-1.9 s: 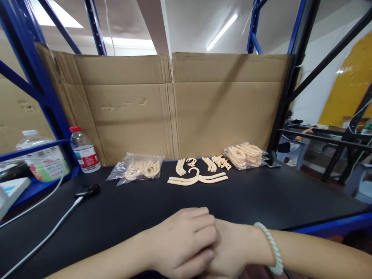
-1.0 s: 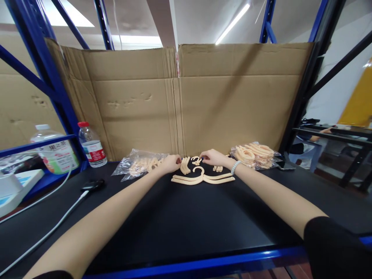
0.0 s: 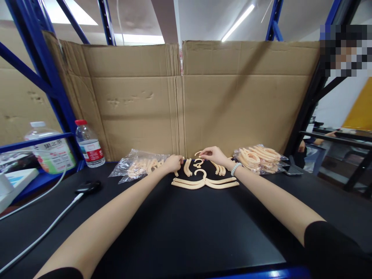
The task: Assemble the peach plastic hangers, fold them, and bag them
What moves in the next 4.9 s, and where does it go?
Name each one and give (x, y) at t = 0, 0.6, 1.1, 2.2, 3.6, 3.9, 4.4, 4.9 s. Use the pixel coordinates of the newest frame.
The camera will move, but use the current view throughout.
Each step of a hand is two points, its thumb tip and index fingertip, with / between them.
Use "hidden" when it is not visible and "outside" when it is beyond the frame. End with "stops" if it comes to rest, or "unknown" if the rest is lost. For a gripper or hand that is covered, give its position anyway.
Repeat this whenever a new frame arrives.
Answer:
peach plastic hanger arm: (178, 167) (192, 178) (186, 166) (188, 174) (186, 173) (183, 171) stops
peach plastic hanger hook: (200, 154) (203, 159) (205, 159) (202, 164) (197, 170) (201, 169) stops
left hand: (186, 163)/(185, 160) (193, 182)/(189, 175) (189, 180)/(185, 179) (193, 187)/(192, 186) (204, 192)/(200, 188) (201, 188)/(194, 189) (200, 186)/(191, 188) (200, 188)/(189, 189)
right hand: (199, 157)/(199, 158) (208, 180)/(207, 171) (210, 181)/(210, 182) (207, 187)/(207, 188) (203, 191)/(203, 194) (215, 166)/(212, 168) (217, 172)/(213, 174) (220, 160)/(217, 160)

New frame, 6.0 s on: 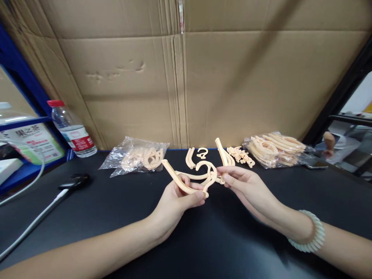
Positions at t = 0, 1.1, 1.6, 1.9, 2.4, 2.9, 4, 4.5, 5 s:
peach plastic hanger arm: (180, 183) (181, 188) (180, 185) (179, 182) (192, 191) (200, 191) (197, 185) stops
peach plastic hanger hook: (210, 175) (197, 188) (202, 183) (197, 173) (210, 172) (210, 171) stops
peach plastic hanger arm: (224, 159) (219, 175) (218, 178) (229, 180) (233, 190) (233, 186) (230, 182) stops
left hand: (208, 193)/(190, 186) (211, 204)/(208, 199) (209, 196)/(202, 193) (205, 188)/(195, 188) (182, 175)/(178, 176) (199, 205)/(204, 202) (200, 204)/(200, 185) (198, 205)/(200, 197) (197, 199)/(193, 193)
right hand: (221, 177)/(217, 170) (212, 192)/(209, 188) (211, 196)/(210, 194) (219, 186)/(221, 183) (244, 185)/(244, 188) (244, 182)/(243, 187) (232, 180)/(226, 179) (232, 180)/(226, 179) (232, 183)/(226, 182)

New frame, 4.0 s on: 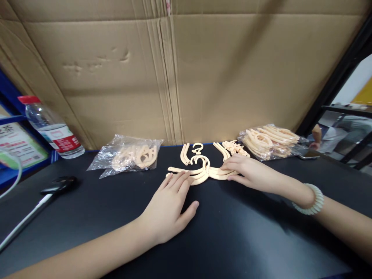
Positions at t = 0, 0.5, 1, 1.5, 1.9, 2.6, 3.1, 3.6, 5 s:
peach plastic hanger arm: (225, 177) (225, 178) (226, 181) (226, 180) (226, 181) (225, 178) (224, 178) (226, 179) (242, 178)
left hand: (195, 202)/(195, 182) (193, 202)/(195, 194) (192, 197)/(188, 190) (192, 196)/(193, 185) (192, 196)/(193, 188) (191, 196)/(196, 179) (191, 196)/(195, 178) (190, 197)/(191, 190) (183, 151)/(180, 147)
right hand: (228, 174)/(221, 174) (227, 175)/(221, 174) (227, 178)/(222, 177) (229, 179)/(215, 172) (230, 179)/(212, 172) (231, 179)/(213, 165) (230, 179)/(213, 169) (231, 178)/(216, 169) (199, 146)/(198, 148)

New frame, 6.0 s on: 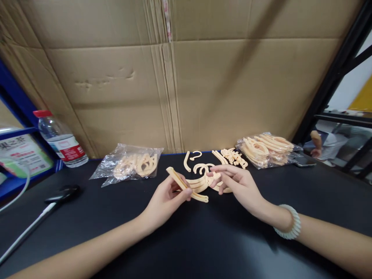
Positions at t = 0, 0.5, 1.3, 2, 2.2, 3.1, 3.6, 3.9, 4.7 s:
peach plastic hanger arm: (185, 188) (183, 190) (183, 191) (185, 196) (184, 196) (183, 191) (184, 187) (180, 185) (177, 186)
peach plastic hanger hook: (213, 173) (211, 166) (211, 174) (207, 177) (207, 177) (208, 179) (199, 183) (203, 179) (201, 179)
left hand: (193, 190)/(186, 188) (192, 191)/(184, 192) (190, 192)/(184, 194) (192, 198)/(188, 199) (192, 197)/(187, 200) (194, 190)/(187, 190) (207, 202)/(198, 197) (203, 197)/(198, 195) (201, 198)/(198, 193)
right hand: (218, 173)/(210, 171) (211, 182)/(217, 175) (208, 187)/(205, 189) (206, 189)/(211, 193) (206, 189)/(211, 194) (204, 192)/(212, 195) (212, 172)/(209, 171) (224, 164)/(219, 163) (227, 151)/(224, 154)

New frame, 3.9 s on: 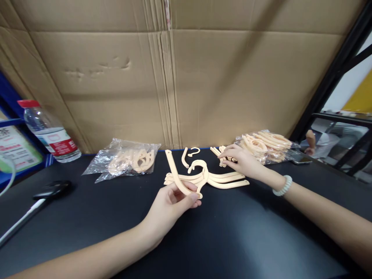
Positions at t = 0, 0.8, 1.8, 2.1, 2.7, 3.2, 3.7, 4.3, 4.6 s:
peach plastic hanger arm: (177, 181) (175, 181) (169, 185) (168, 183) (169, 186) (171, 186) stops
peach plastic hanger hook: (202, 174) (200, 174) (200, 176) (205, 176) (196, 179) (194, 185) stops
peach plastic hanger arm: (219, 155) (218, 153) (213, 165) (192, 186) (220, 170) (215, 178) (215, 179) (217, 181) (213, 181)
left hand: (202, 193)/(197, 191) (200, 194)/(196, 189) (199, 193)/(194, 190) (199, 192)/(198, 189) (198, 194)/(193, 191) (200, 201)/(196, 197) (200, 205)/(195, 201) (202, 207)/(195, 202) (201, 203)/(194, 199)
right hand: (222, 160)/(217, 159) (226, 148)/(223, 150) (220, 167)/(218, 160) (209, 182)/(206, 183) (207, 187)/(204, 181) (202, 197)/(200, 192) (203, 196)/(201, 194) (200, 201)/(199, 196) (200, 202)/(199, 197)

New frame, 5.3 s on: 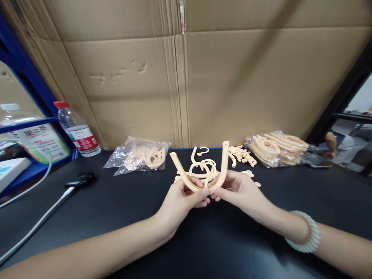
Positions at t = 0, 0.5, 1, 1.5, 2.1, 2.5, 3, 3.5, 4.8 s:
peach plastic hanger arm: (185, 178) (190, 194) (206, 194) (195, 184) (195, 183) (194, 184) (194, 185) (194, 185) (191, 184)
peach plastic hanger hook: (204, 171) (218, 182) (212, 176) (210, 166) stops
peach plastic hanger arm: (224, 170) (235, 197) (235, 196) (230, 183) (230, 182) (228, 183) (227, 181) (232, 182) (232, 182)
left hand: (213, 190)/(201, 189) (186, 170)/(176, 171) (202, 203)/(206, 204) (203, 208)/(210, 198) (196, 193)/(201, 181) (188, 183)/(196, 174) (188, 182)/(196, 175) (189, 182)/(196, 175) (191, 160)/(196, 162)
right hand: (212, 192)/(213, 187) (248, 190)/(245, 191) (248, 193)/(248, 193) (246, 178)/(243, 179) (241, 178)/(234, 173) (230, 180)/(224, 173) (230, 179)/(226, 175) (236, 165)/(230, 166) (234, 158)/(227, 161)

